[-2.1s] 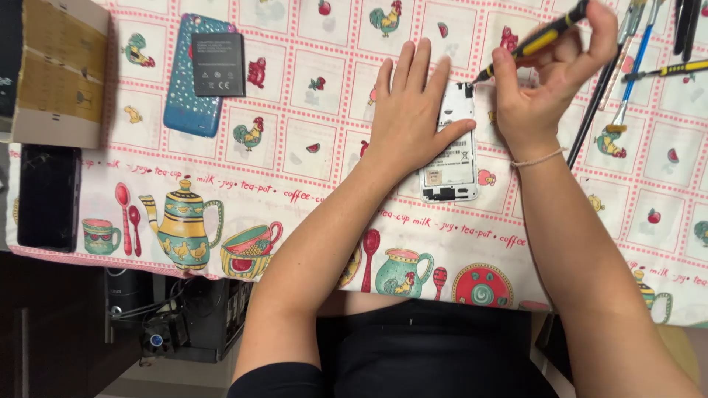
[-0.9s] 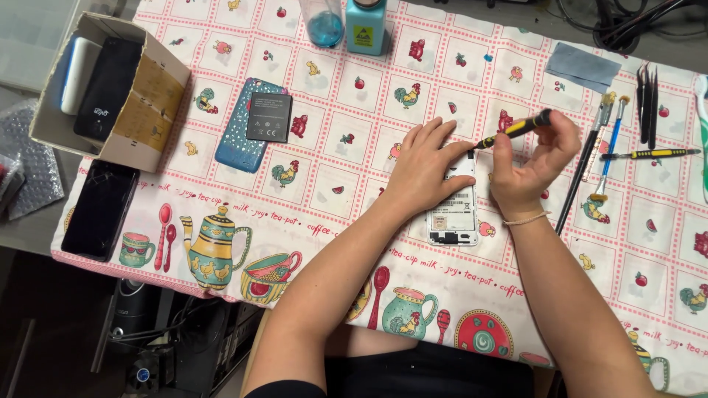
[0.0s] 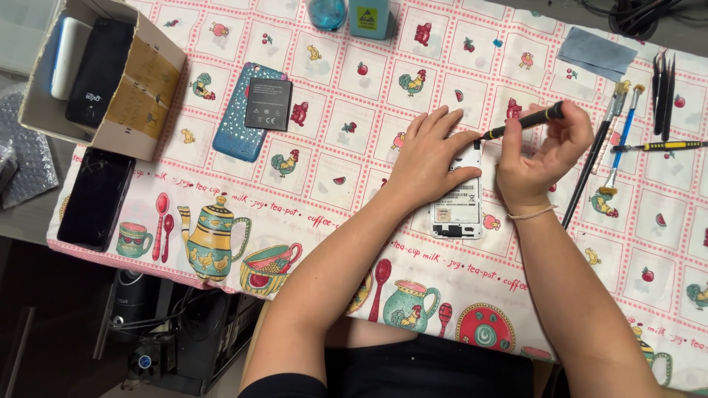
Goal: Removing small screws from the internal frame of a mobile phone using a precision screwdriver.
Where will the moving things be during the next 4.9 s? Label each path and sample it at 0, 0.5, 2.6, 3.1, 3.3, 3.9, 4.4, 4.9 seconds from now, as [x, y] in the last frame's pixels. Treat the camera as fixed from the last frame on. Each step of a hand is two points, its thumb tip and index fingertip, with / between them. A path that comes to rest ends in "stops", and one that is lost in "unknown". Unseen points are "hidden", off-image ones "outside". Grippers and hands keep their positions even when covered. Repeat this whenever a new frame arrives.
black and yellow precision screwdriver: [523, 122] [527, 113] [509, 120] [499, 123] [488, 123] [463, 125] [464, 108] [476, 102]
left hand: [479, 174]/[478, 135] [479, 175]/[471, 128] [422, 130]/[414, 111] [438, 186]/[428, 102] [443, 185]/[430, 101] [444, 185]/[429, 102] [447, 164]/[452, 106] [453, 147]/[456, 132]
right hand: [516, 121]/[566, 108] [531, 122]/[571, 95] [512, 110]/[594, 107] [490, 115]/[583, 115] unknown

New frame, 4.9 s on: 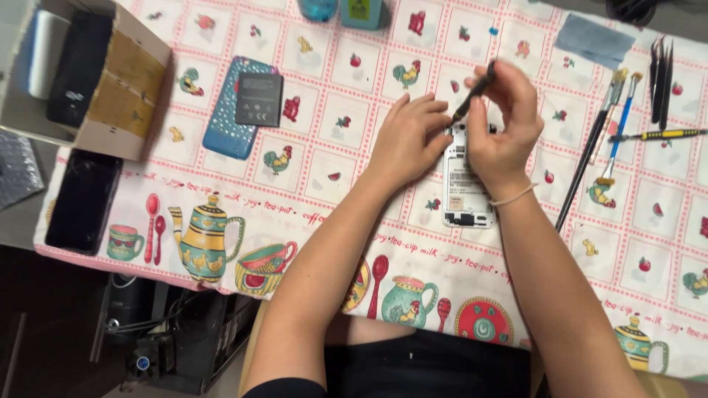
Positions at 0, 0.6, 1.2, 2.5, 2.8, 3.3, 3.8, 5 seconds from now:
black and yellow precision screwdriver: [475, 92] [484, 108] [481, 110] [483, 104] [491, 97] [484, 99] [480, 103] [498, 94]
right hand: [482, 97]/[499, 70] [479, 99]/[508, 89] [480, 105]/[504, 89] [492, 102]/[516, 84] [496, 98]/[530, 73] [489, 98]/[518, 80] [471, 101]/[503, 84] [482, 99]/[550, 65]

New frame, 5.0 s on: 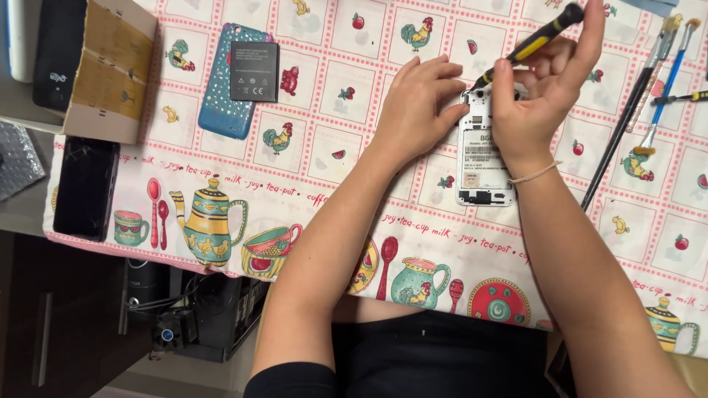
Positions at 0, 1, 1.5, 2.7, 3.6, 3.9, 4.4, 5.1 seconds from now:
black and yellow precision screwdriver: [527, 49] [545, 51] [564, 51] [531, 56] [510, 59] [498, 53] [495, 55] [499, 61]
white opened mobile phone: [486, 146] [485, 149] [485, 149] [484, 117] stops
left hand: [467, 108]/[466, 89] [366, 44]/[366, 40] [369, 38]/[369, 34] [472, 188]/[458, 67] [473, 189]/[459, 67] [472, 189]/[458, 66] [472, 189]/[458, 67] [446, 88]/[449, 88]
right hand: [506, 56]/[593, 9] [522, 55]/[623, 26] [546, 54]/[648, 27] [503, 55]/[589, 24] [491, 55]/[563, 25] [490, 64]/[544, 20] [497, 53]/[527, 32] [500, 50]/[539, 42]

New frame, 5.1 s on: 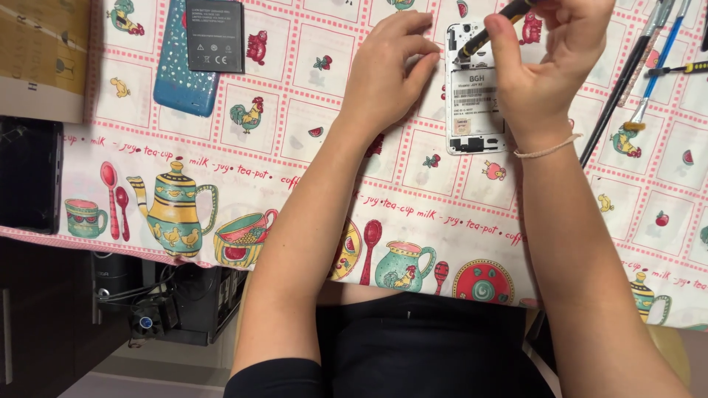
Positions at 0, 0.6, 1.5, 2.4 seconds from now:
left hand: [436, 55]/[439, 55] [444, 78]/[445, 53] [444, 76]/[443, 52] [462, 59]/[475, 10]
right hand: [498, 10]/outside [517, 19]/outside [500, 15]/outside [496, 14]/outside

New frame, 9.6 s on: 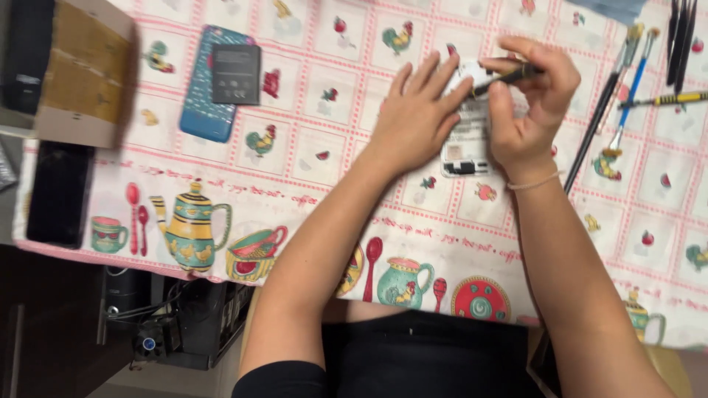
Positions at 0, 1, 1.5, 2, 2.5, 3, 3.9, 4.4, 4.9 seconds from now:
black and yellow precision screwdriver: [507, 77] [507, 73] [499, 71] [505, 83] [505, 82] [515, 77] [513, 80] [518, 76] [532, 71]
left hand: [457, 121]/[469, 85] [459, 122]/[465, 105] [459, 119]/[465, 110] [458, 119]/[464, 110] [457, 120]/[463, 109] [459, 121]/[461, 110] [459, 123]/[459, 103] [454, 120]/[455, 96] [453, 121]/[455, 96]
right hand: [494, 86]/[531, 58] [506, 71]/[549, 47] [504, 76]/[540, 48] [508, 82]/[544, 68] [499, 77]/[552, 58] [518, 85]/[571, 52] [504, 80]/[564, 55] [511, 85]/[570, 44] [497, 78]/[598, 56]

